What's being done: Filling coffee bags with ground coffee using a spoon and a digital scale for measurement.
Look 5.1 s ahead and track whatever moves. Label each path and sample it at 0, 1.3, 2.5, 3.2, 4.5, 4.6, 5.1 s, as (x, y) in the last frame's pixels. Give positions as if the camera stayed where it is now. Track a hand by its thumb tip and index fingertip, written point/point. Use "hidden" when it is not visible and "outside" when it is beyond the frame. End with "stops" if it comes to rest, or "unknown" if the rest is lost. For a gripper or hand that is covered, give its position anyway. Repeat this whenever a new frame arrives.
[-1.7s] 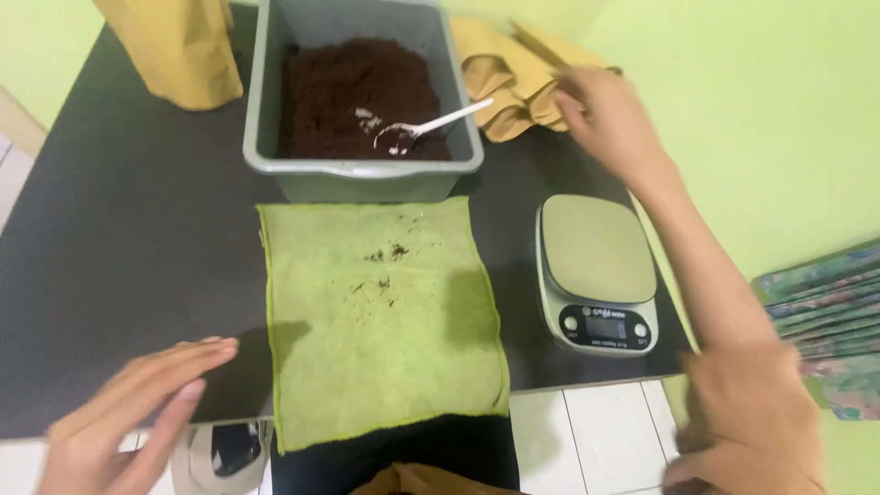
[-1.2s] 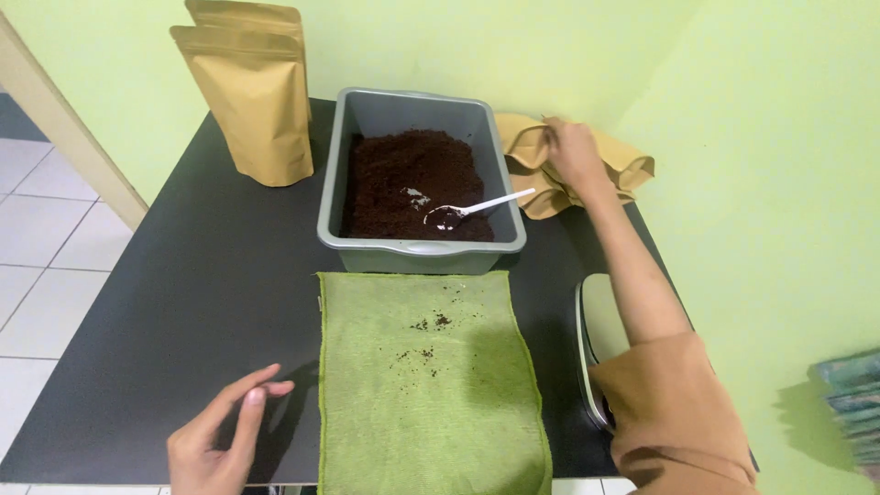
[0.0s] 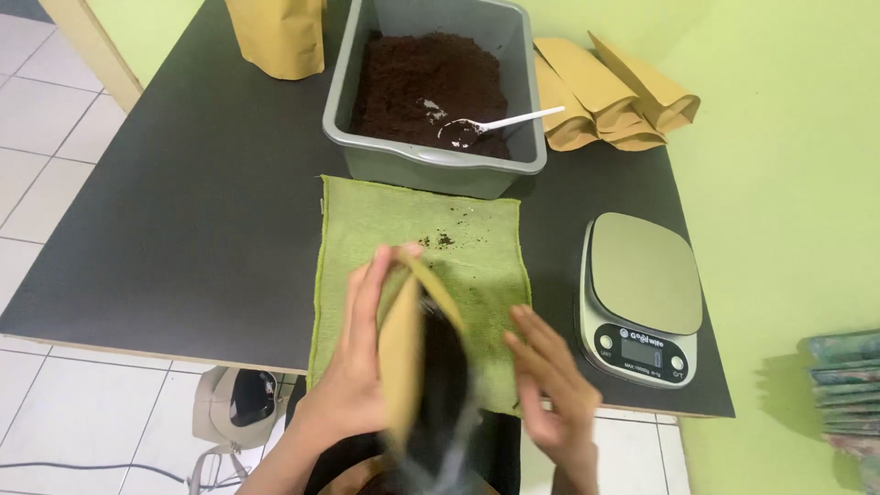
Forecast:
kraft paper pouch with foil lining: (424, 371) (375, 364) (424, 328) (410, 341) (361, 163) (376, 159) (408, 215)
left hand: (441, 370)/(383, 249) (331, 300)/(330, 281) (405, 303)/(376, 300) (391, 288)/(380, 276) (447, 257)/(353, 158) (471, 258)/(336, 146) (387, 240)/(433, 219)
right hand: (520, 364)/(510, 336) (479, 457)/(476, 455) (446, 401)/(453, 403) (521, 399)/(521, 434) (431, 393)/(454, 306) (419, 344)/(453, 303) (507, 288)/(484, 294)

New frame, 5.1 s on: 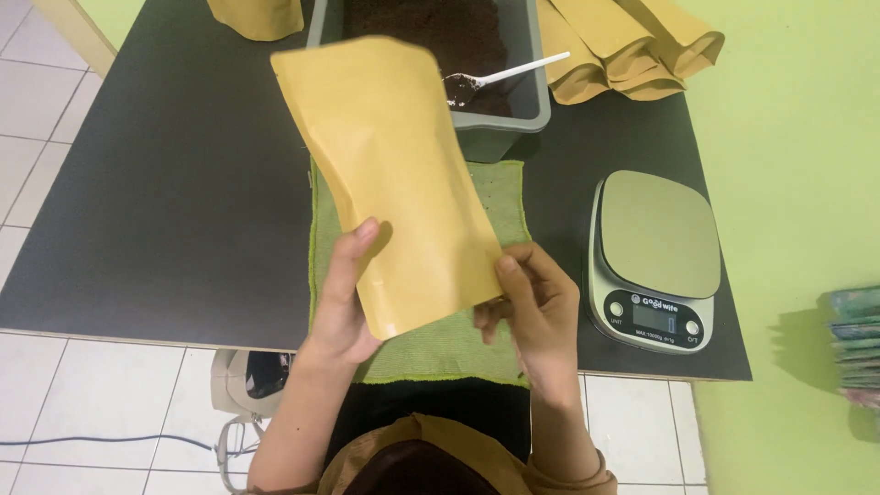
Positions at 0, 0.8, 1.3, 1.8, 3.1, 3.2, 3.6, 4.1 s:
kraft paper pouch with foil lining: (393, 186) (473, 161) (469, 161) (460, 161) (437, 333) (414, 333) (437, 291) (419, 296)
left hand: (371, 215)/(423, 189) (395, 282)/(411, 238) (437, 292)/(387, 238) (406, 292)/(418, 250) (436, 307)/(319, 226) (406, 278)/(332, 260) (401, 248)/(418, 254) (413, 275)/(366, 234)
right hand: (506, 260)/(482, 267) (496, 292)/(530, 283) (484, 294)/(510, 294) (473, 303)/(515, 286) (479, 356)/(465, 339) (664, 437)/(570, 361) (501, 405)/(493, 314) (589, 427)/(529, 347)

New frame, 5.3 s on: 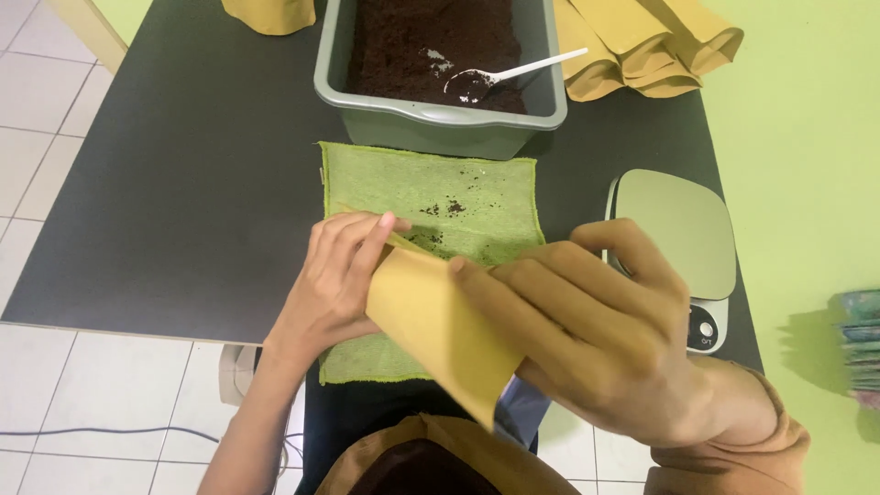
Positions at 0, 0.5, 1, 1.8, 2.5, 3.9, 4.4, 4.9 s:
kraft paper pouch with foil lining: (440, 323) (405, 298) (358, 304) (370, 318) (175, 64) (250, 17) (243, 15) (243, 12)
white plastic spoon: (509, 73) (509, 73) (509, 73) (509, 73) (505, 58) (462, 15) outside (444, 29)
left hand: (431, 326)/(387, 220) (416, 297)/(308, 228) (302, 260)/(291, 259) (275, 283)/(263, 268) (259, 142)/(132, 54) (313, 92)/outside (307, 81)/outside (308, 81)/outside
right hand: (483, 272)/(470, 273) (486, 321)/(475, 289) (446, 376)/(437, 372) (487, 372)/(410, 387) (554, 82)/(539, 53) (493, 19)/(496, 19) outside (455, 17)/(468, 23)

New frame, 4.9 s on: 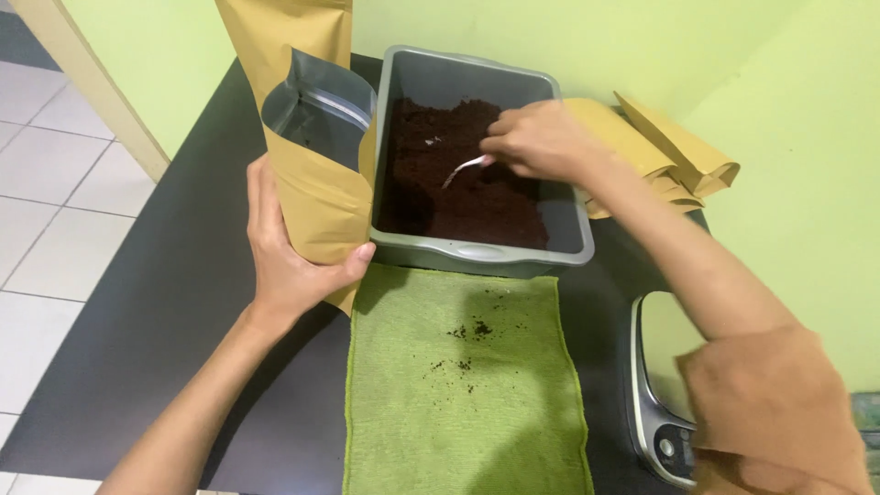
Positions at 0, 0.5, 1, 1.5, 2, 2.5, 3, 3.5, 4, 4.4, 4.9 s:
kraft paper pouch with foil lining: (322, 182) (327, 188) (326, 187) (325, 185) (331, 192) (332, 194) (339, 184) (324, 178) (313, 176) (275, 164) (149, 115)
white plastic spoon: (477, 162) (483, 151) (518, 157) (468, 176) (453, 139) (469, 187) (431, 169) (491, 128) (492, 171) (522, 195) (522, 195)
left hand: (373, 238)/(303, 153) (374, 246)/(298, 152) (370, 236)/(291, 147) (371, 242)/(280, 132) (369, 243)/(270, 131) (374, 240)/(274, 137) (374, 237)/(280, 129) (369, 237)/(261, 122) (361, 231)/(249, 120) (317, 197)/(207, 126) (192, 169)/(145, 112)
right hand: (487, 152)/(498, 157) (485, 145)/(493, 142) (525, 157)/(546, 153) (478, 171)/(493, 167) (463, 135)/(471, 138) (473, 183)/(486, 175) (436, 162)/(444, 160) (493, 136)/(520, 131) (512, 157)/(533, 170) (633, 170)/(623, 139) (747, 248)/(702, 287)

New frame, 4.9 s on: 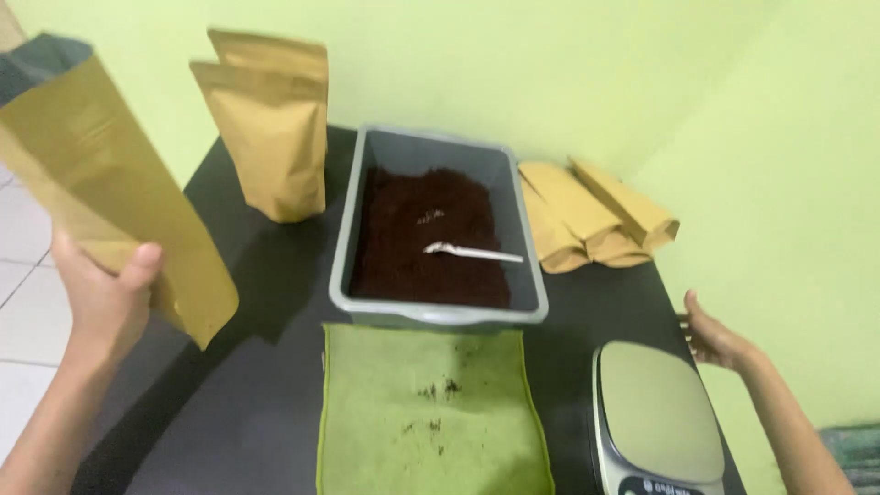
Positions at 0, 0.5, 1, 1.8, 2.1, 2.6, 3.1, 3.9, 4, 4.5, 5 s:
kraft paper pouch with foil lining: (117, 193) (203, 243) (273, 244) (303, 256) (304, 265) (319, 276) (328, 286) (325, 293) (327, 293) (326, 281) (324, 292)
white plastic spoon: (470, 252) (470, 252) (448, 242) (435, 169) (417, 207) (456, 217) (464, 202) (433, 207) (410, 255) (446, 208) (476, 213)
left hand: (154, 240)/(114, 188) (224, 254)/(176, 214) (319, 299)/(227, 194) (332, 314)/(230, 210) (331, 324)/(239, 220) (347, 334)/(255, 224) (359, 342)/(281, 235) (334, 342)/(272, 230) (339, 353)/(274, 232) (343, 342)/(272, 218) (342, 345)/(290, 215)
right hand: (690, 288)/(656, 325) (675, 266)/(684, 286) (479, 241)/(476, 239) (442, 168)/(460, 170) (444, 198)/(437, 205) (476, 208)/(470, 209) (481, 199)/(501, 208) (453, 198)/(457, 193) (428, 245)/(446, 252) (467, 197)/(470, 205) (497, 203)/(511, 213)

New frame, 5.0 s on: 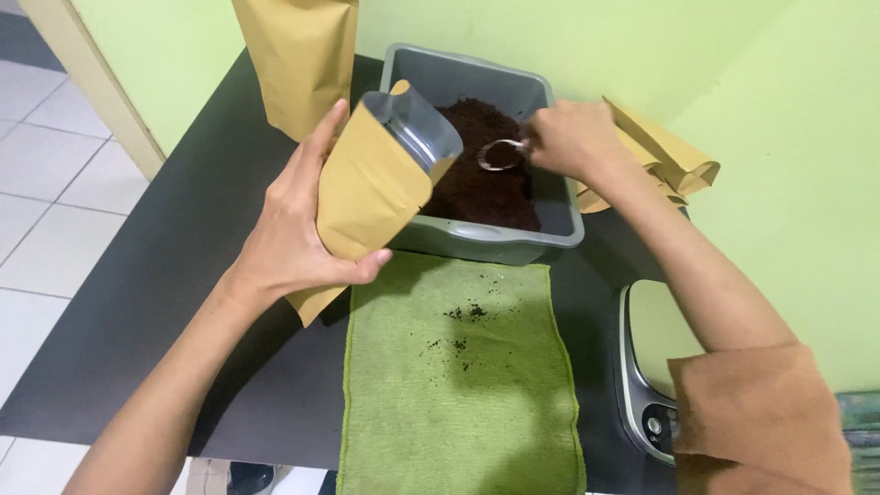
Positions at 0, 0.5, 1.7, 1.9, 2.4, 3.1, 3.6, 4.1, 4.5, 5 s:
kraft paper pouch with foil lining: (374, 195) (390, 218) (411, 245) (418, 248) (398, 230) (387, 236) (389, 240) (390, 245) (385, 248) (383, 237)
white plastic spoon: (517, 144) (471, 175) (562, 192) (540, 165) (501, 148) (460, 173) (518, 176) (553, 203) (500, 225) (438, 216)
left hand: (390, 254)/(341, 106) (401, 283)/(386, 168) (414, 301)/(404, 193) (420, 322)/(419, 167) (406, 293)/(395, 175) (405, 294)/(393, 172) (407, 300)/(396, 177) (410, 302)/(402, 186) (414, 305)/(409, 188) (411, 296)/(397, 171)
right hand: (538, 137)/(551, 149) (474, 168)/(482, 184) (575, 184)/(578, 204) (548, 172)/(551, 177) (520, 145)/(527, 148) (464, 164)/(463, 181) (528, 168)/(527, 187) (562, 195)/(564, 214) (512, 214)/(523, 239) (460, 210)/(452, 206)

